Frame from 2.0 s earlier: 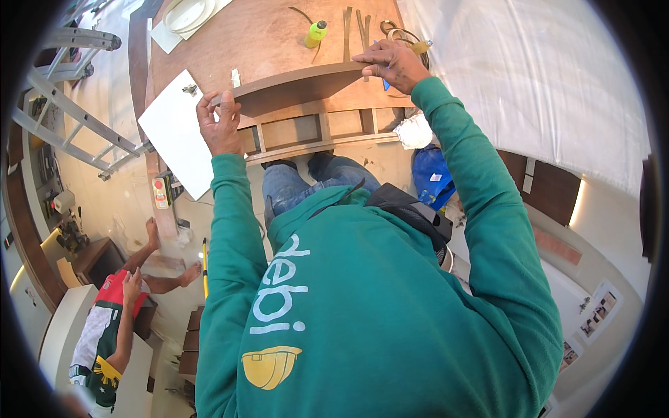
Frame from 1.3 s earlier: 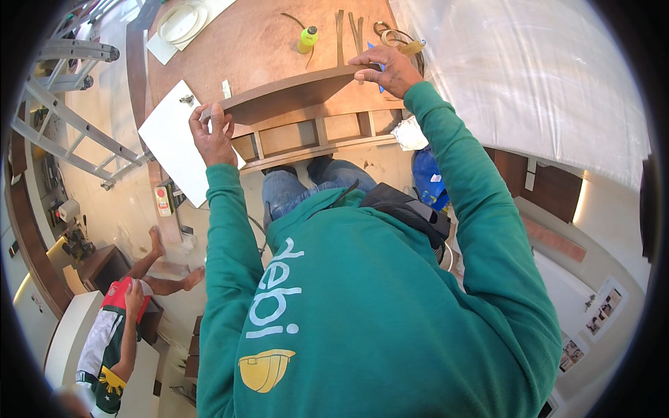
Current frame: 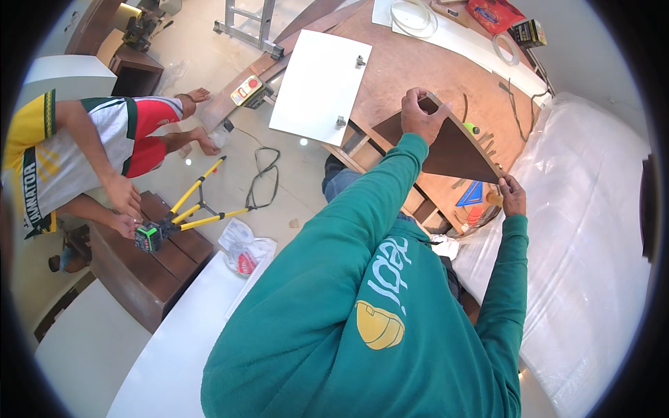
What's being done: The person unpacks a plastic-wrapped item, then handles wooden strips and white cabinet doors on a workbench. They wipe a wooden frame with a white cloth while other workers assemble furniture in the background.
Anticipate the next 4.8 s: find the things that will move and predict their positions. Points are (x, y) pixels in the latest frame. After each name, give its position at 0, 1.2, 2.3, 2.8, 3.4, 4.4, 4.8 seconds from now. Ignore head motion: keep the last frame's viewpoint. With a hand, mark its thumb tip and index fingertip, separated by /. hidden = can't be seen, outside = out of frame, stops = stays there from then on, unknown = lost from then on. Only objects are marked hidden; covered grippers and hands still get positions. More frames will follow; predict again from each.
dark brown wooden panel: (447, 152) (453, 155) (448, 130) (451, 119) (466, 135) (427, 142) (410, 135)
left hand: (448, 105)/(423, 92) (426, 103)/(411, 92) (445, 75)/(433, 69) (449, 70)/(434, 58) (427, 64)/(429, 70) (423, 87)/(399, 78) (420, 76)/(399, 70)
right hand: (500, 180)/(499, 172) (487, 182)/(489, 174) (493, 131)/(494, 129) (499, 117)/(497, 115) (433, 91)/(442, 82) (437, 262)/(438, 275) (430, 250)/(432, 256)

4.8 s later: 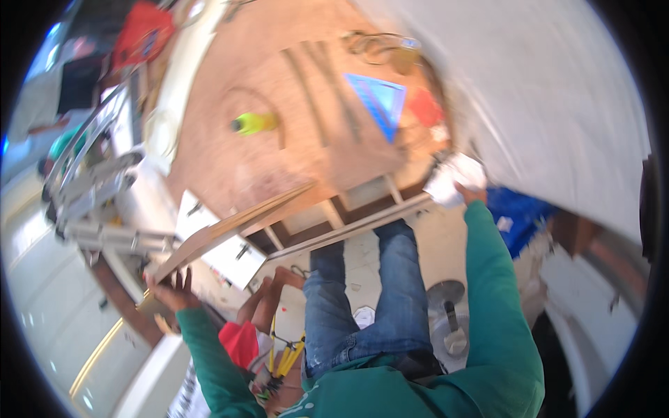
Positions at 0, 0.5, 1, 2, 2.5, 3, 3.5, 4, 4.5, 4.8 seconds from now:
dark brown wooden panel: (238, 225) (238, 241) (219, 271) (210, 284) (222, 277) (235, 265) (232, 260) (233, 273) (230, 268) (234, 275)
white cloth: (456, 178) (466, 185) (212, 284) (183, 286) (199, 293) (190, 295) (222, 270) (184, 292) (221, 271) (192, 282)
left hand: (147, 275)/(157, 264) (173, 276)/(179, 267) (181, 285)/(184, 276) (190, 294)/(198, 266) (196, 288)/(199, 266) (197, 278)/(203, 259) (191, 282)/(197, 257) (193, 285)/(197, 261) stops
right hand: (456, 183)/(470, 177) (473, 205)/(469, 182) (229, 285)/(205, 289) (188, 300)/(165, 292) (203, 310)/(191, 299) (184, 311)/(178, 298) (234, 296)/(208, 276) (185, 312)/(175, 302) (224, 295)/(207, 279) (194, 306)/(182, 292)

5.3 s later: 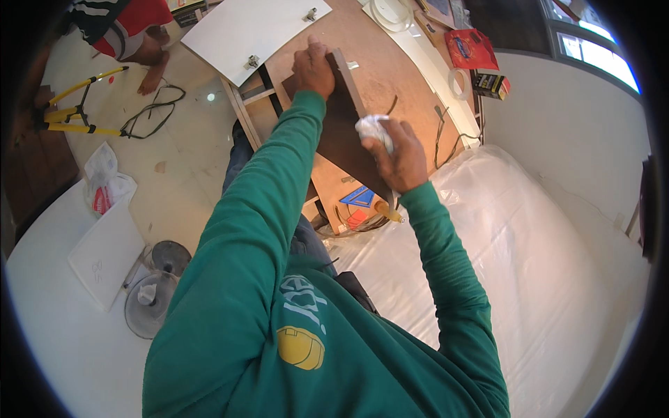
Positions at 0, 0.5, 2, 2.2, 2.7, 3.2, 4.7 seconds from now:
white cloth: (373, 131) (397, 185) (394, 183) (402, 181) (391, 170) (361, 88) (378, 136)
left hand: (314, 38)/(326, 54) (324, 40)/(341, 42) (357, 54)/(351, 48) (344, 53)/(338, 53) (334, 48)/(335, 58) (339, 49)/(340, 64) (363, 69)/(345, 56)
right hand: (366, 140)/(378, 123) (388, 195)/(399, 177) (384, 188)/(396, 162) (396, 189)/(409, 164) (381, 184)/(391, 168) (350, 100)/(359, 87) (368, 154)/(372, 143)

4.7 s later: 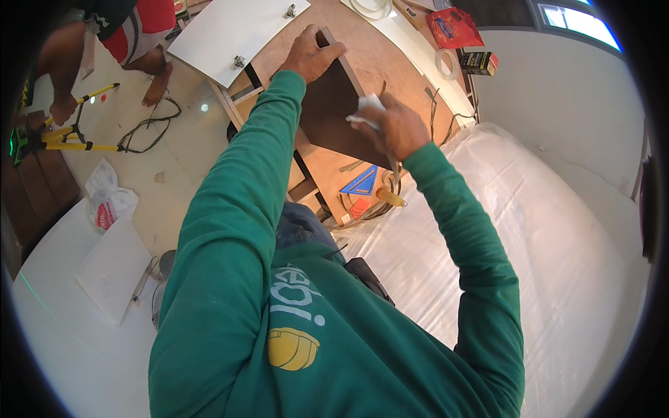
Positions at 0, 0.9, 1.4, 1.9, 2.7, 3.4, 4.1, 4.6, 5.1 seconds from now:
dark brown wooden panel: (334, 107) (332, 111) (337, 113) (337, 116) (334, 115) (333, 115) (347, 124) stops
white cloth: (368, 110) (368, 117) (425, 189) (405, 177) (398, 167) (368, 105) (418, 203) (388, 159) (400, 171)
left hand: (346, 48)/(328, 40) (345, 49)/(330, 38) (346, 50)/(333, 36) (340, 46)/(320, 29) (341, 50)/(330, 43) (345, 47)/(327, 30) (361, 53)/(336, 25) (359, 56)/(333, 30) (365, 57)/(341, 42)
right hand: (360, 128)/(363, 118) (361, 133)/(360, 121) (408, 184)/(421, 183) (391, 171)/(394, 163) (388, 179)/(393, 166) (360, 120)/(366, 111) (411, 210)/(413, 202) (390, 177)/(389, 166) (402, 191)/(402, 181)

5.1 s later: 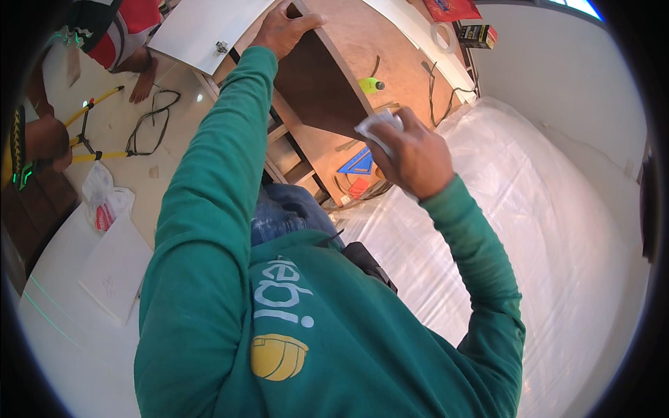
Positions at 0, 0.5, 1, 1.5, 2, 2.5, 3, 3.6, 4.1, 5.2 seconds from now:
dark brown wooden panel: (319, 84) (325, 92) (315, 78) (311, 82) (307, 72) (301, 64) (308, 72) (307, 74) (306, 73) (303, 71)
white cloth: (378, 127) (433, 215) (371, 129) (320, 36) (332, 42) (298, 0) outside (298, 8) outside (314, 30)
left hand: (326, 16)/(306, 9) (328, 18)/(306, 6) outside/(283, 4) outside/(296, 5) outside/(291, 6) outside/(289, 1) outside/(294, 3) outside/(292, 6) stops
right hand: (383, 150)/(382, 139) (413, 186)/(414, 174) (369, 144)/(363, 129) (321, 52)/(309, 38) (325, 53)/(324, 40) (286, 1)/outside outside (293, 12)/(304, 3) (284, 1)/outside (307, 32)/(318, 26)

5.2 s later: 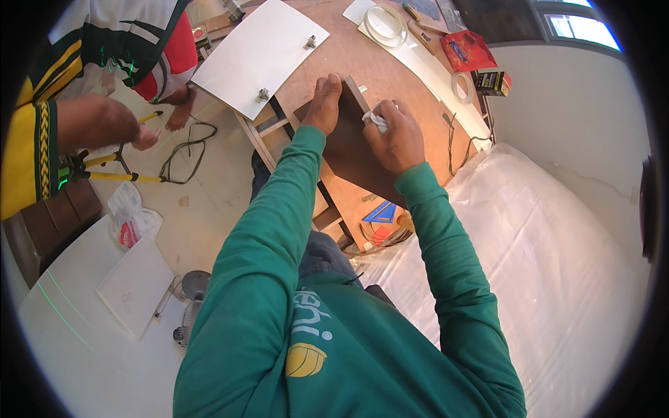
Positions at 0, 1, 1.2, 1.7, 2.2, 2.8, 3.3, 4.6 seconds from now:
dark brown wooden panel: (355, 148) (357, 145) (357, 151) (360, 143) (363, 136) (361, 136) (362, 120) (353, 123)
white cloth: (375, 121) (386, 154) (383, 154) (417, 202) (419, 200) (418, 200) (418, 188) (408, 189)
left hand: (332, 74)/(343, 79) (336, 86)/(333, 89) (350, 92)/(334, 96) (338, 77)/(327, 86) (332, 77)/(319, 80) (343, 67)/(330, 84) (327, 53)/(314, 63) (332, 63)/(320, 70)
right hand: (369, 123)/(378, 118) (379, 163)/(385, 155) (377, 165)/(382, 157) (382, 160)/(384, 154) (384, 157)/(385, 148) (384, 155)/(384, 147) (381, 138)/(383, 132) (374, 143)/(377, 134)

